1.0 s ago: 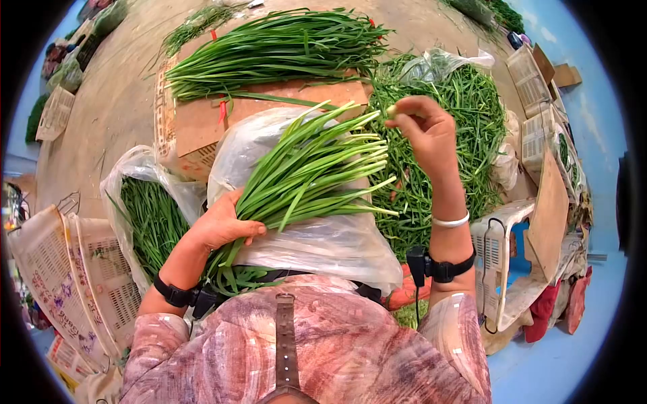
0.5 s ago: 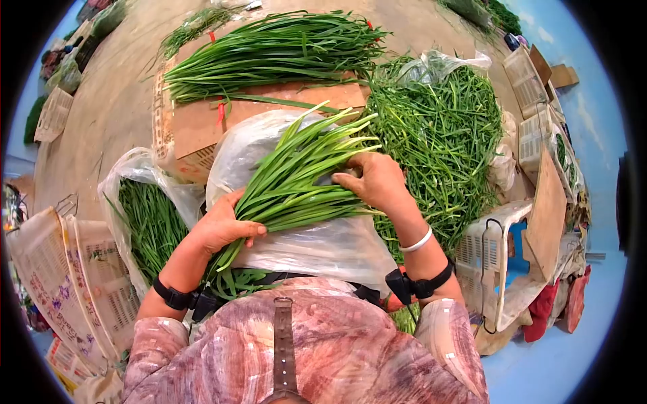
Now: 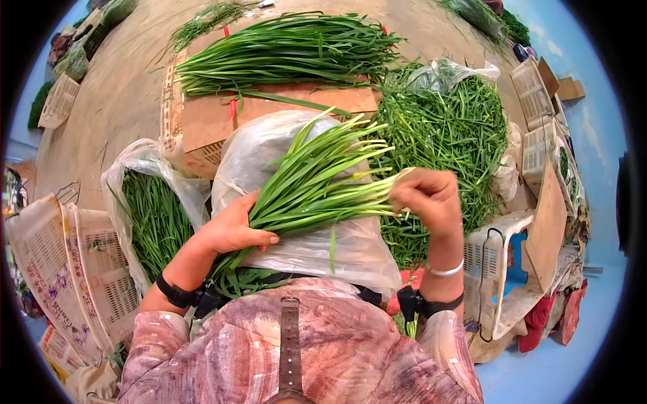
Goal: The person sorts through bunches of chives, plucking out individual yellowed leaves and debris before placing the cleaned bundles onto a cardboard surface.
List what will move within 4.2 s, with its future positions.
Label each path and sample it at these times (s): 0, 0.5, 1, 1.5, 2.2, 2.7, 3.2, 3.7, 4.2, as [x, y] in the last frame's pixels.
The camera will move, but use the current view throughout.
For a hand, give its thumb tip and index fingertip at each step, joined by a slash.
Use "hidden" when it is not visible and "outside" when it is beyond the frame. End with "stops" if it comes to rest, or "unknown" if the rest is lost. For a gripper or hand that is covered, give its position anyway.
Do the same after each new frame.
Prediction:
bunch of green chives with pale stems: [301, 189] [302, 188] [299, 190] [300, 196] [276, 164] stops
left hand: [277, 237]/[283, 199] [278, 234]/[284, 200] [273, 233]/[283, 202] [273, 229]/[284, 181] [230, 182]/[261, 154] [236, 181]/[261, 149] [238, 178]/[267, 148] [234, 181]/[262, 149] [233, 180]/[267, 151]
right hand: [399, 190]/[392, 189] [370, 172]/[371, 158] [424, 149]/[419, 151] [357, 162]/[347, 127] [387, 219]/[389, 210] [371, 158]/[371, 159] [381, 178]/[379, 169] [364, 189]/[363, 186] [356, 173]/[364, 172]

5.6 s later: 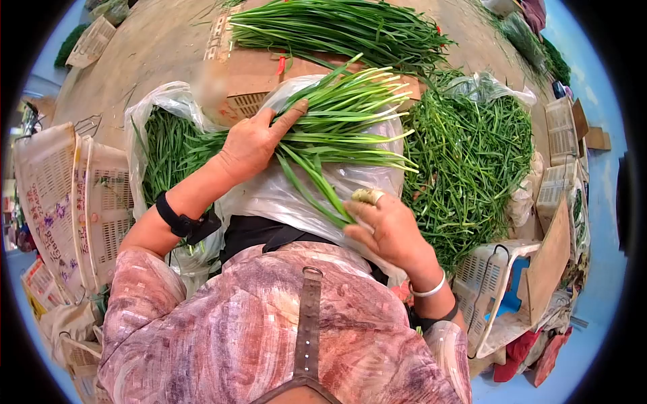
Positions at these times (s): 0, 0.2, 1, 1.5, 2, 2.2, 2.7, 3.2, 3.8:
bunch of green chives with pale stems: [315, 121] [312, 124] [304, 120] [311, 136] [303, 142] [295, 139] [301, 144] [303, 146] [273, 92]
left hand: [271, 131]/[303, 101] [270, 132]/[303, 103] [265, 132]/[293, 93] [273, 138]/[304, 107] [274, 146]/[309, 128] [263, 145]/[292, 124] [265, 143]/[294, 117] [266, 143]/[296, 120] [249, 79]/[293, 46]
right hand: [351, 225]/[351, 200] [348, 173]/[361, 172] [310, 176]/[325, 158] [262, 221]/[263, 205] [348, 72]/[335, 60] [369, 83]/[359, 71] [497, 121]/[486, 119] [364, 84]/[359, 65] [358, 170]/[366, 89]

